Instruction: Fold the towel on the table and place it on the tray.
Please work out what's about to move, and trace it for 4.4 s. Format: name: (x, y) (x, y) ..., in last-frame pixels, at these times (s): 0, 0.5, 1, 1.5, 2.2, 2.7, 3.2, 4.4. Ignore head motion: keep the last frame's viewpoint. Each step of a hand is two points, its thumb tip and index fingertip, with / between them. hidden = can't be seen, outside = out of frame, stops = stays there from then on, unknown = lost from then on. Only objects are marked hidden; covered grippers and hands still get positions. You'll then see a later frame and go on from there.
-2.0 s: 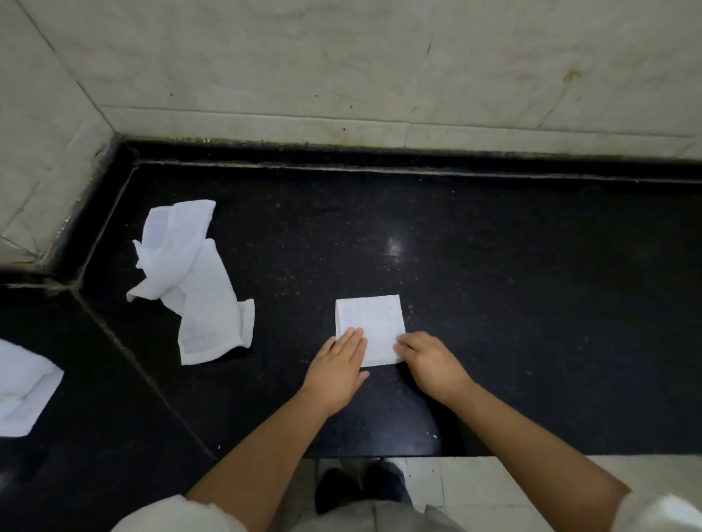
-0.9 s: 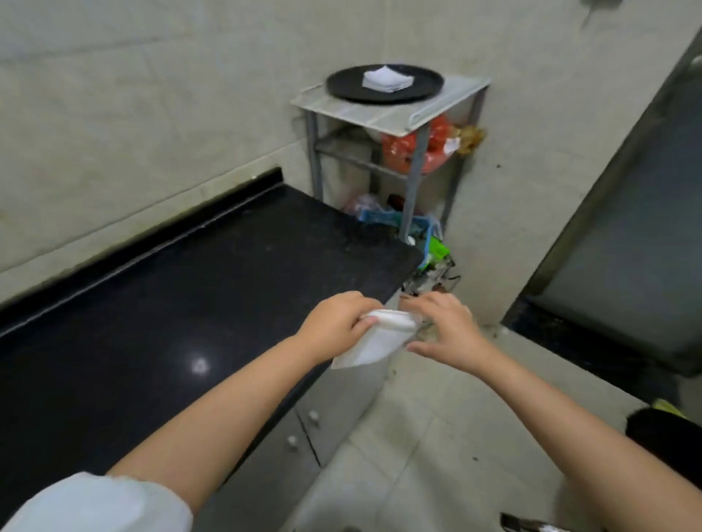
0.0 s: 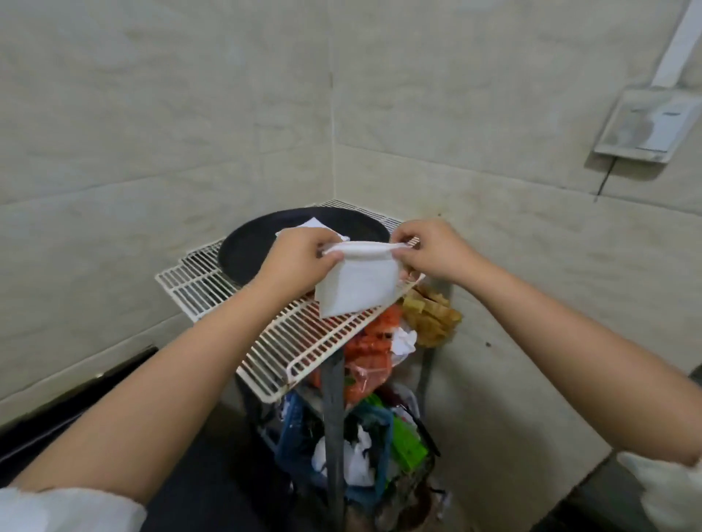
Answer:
white towel: (359, 277) (304, 192) (313, 222) (312, 225) hidden hidden hidden hidden
left hand: (339, 248)/(342, 239) (289, 205)/(291, 199) (314, 235)/(309, 227) (292, 241)/(273, 232) unknown
right hand: (396, 250)/(389, 259) (338, 194)/(324, 196) (342, 222)/(330, 223) (324, 228)/(314, 227) unknown

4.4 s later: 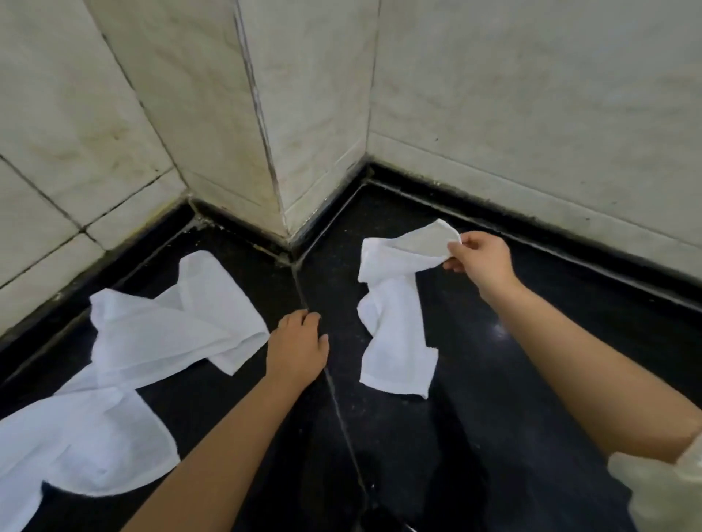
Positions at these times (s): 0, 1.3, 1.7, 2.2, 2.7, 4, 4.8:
white towel: (406, 251) (652, 440) outside outside outside (649, 484) (640, 484)
left hand: (325, 328)/(314, 306) (677, 436)/(648, 427) (689, 493)/(655, 497) outside (627, 513)/(612, 504) (625, 485)/(593, 464) (617, 481)/(596, 426)
right hand: (452, 247)/(445, 253) outside outside outside outside outside outside

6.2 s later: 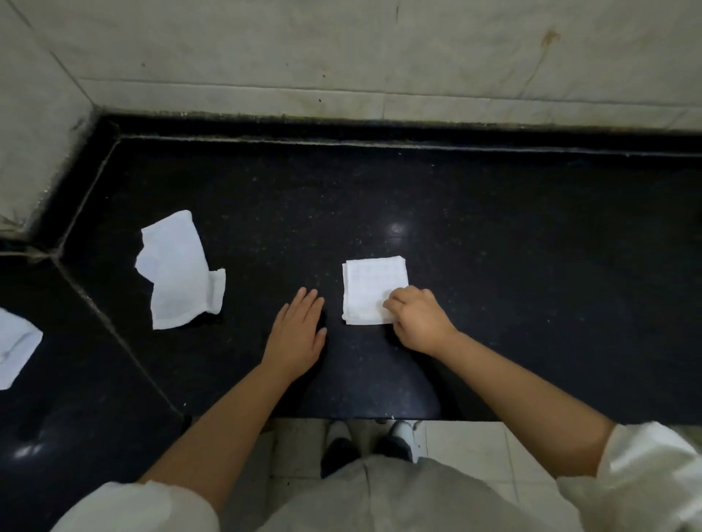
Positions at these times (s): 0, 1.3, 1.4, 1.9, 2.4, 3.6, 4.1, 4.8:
white towel: (373, 290) outside outside outside outside outside hidden hidden
left hand: (324, 319)/(319, 290) outside outside outside outside outside outside outside
right hand: (396, 316)/(386, 303) outside outside outside outside outside outside (405, 412)/(345, 351)

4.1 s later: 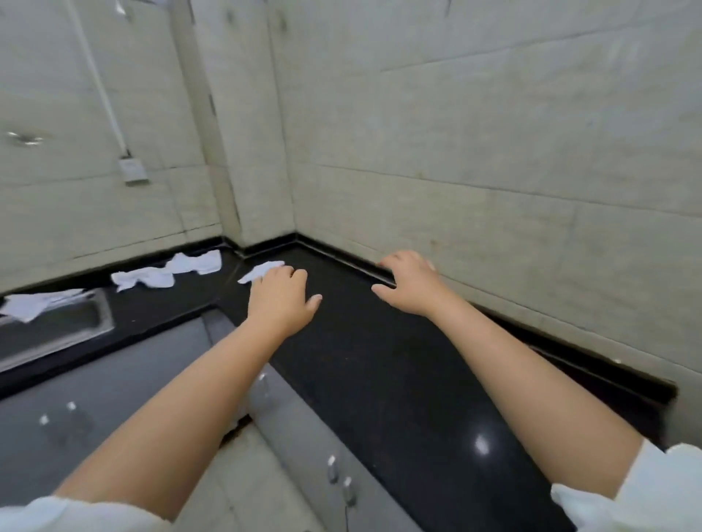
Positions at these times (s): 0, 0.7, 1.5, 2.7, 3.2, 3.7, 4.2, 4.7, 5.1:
white towel: (259, 271) (259, 271) (259, 271) (280, 264) (288, 286) (287, 314) (283, 319) (284, 321) (293, 281)
left hand: (317, 292)/(299, 277) (169, 258)/(157, 254) (226, 276)/(226, 275) (268, 230)/(272, 235) (264, 279)/(263, 282) (277, 291)/(277, 294) (283, 295)/(285, 298) (282, 294)/(287, 296) (268, 270)/(268, 271)
right hand: (371, 283)/(375, 260) (223, 249)/(229, 242) (247, 281)/(255, 281) (296, 256)/(299, 256) (288, 300)/(288, 303) (309, 313)/(305, 318) (310, 320)/(301, 314) (305, 319)/(309, 323) (300, 299)/(294, 289)

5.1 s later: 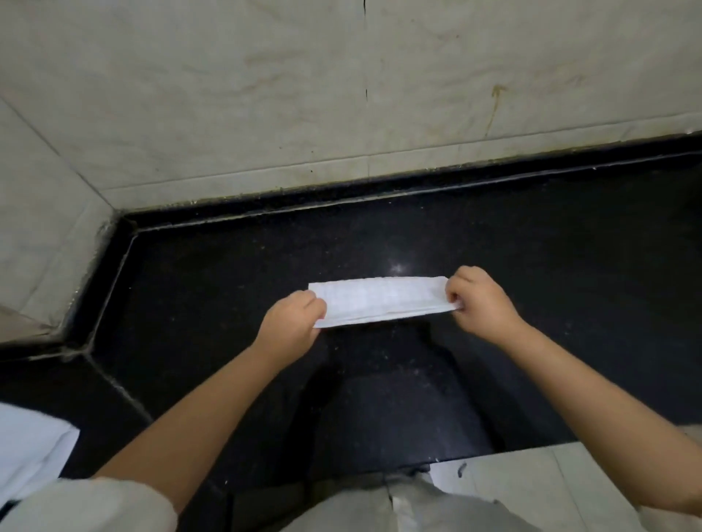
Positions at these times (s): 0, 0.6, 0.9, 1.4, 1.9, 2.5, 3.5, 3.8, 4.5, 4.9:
white towel: (382, 301) (390, 357) (383, 357) (374, 358) (339, 357) (338, 364) (379, 365) (581, 419) outside outside
left hand: (312, 325)/(314, 328) (346, 365)/(334, 335) (348, 374)/(332, 339) (347, 369)/(330, 339) (278, 401)/(260, 376) (301, 407)/(302, 382) (359, 392)/(357, 399) (561, 403)/(546, 397) outside outside
right hand: (464, 318)/(456, 313) (446, 364)/(461, 365) (453, 373)/(450, 375) (425, 344)/(431, 348) (331, 372)/(333, 385) (378, 398)/(367, 380) (414, 375)/(403, 369) (606, 430)/(589, 416) outside outside

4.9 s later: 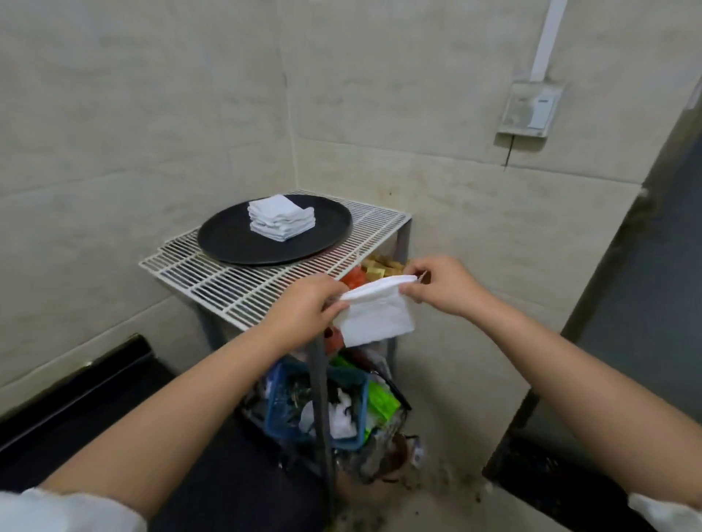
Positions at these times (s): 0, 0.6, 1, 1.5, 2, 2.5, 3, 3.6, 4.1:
white towel: (375, 310) (311, 141) (300, 178) (302, 179) (300, 187) hidden hidden hidden hidden
left hand: (348, 298)/(347, 287) (277, 142)/(272, 140) (277, 205)/(272, 203) (284, 212)/(275, 203) (162, 299)/(128, 292) unknown
right hand: (399, 285)/(397, 283) (312, 148)/(310, 146) (308, 202)/(310, 201) (309, 210)/(319, 203) (215, 252)/(185, 233) unknown

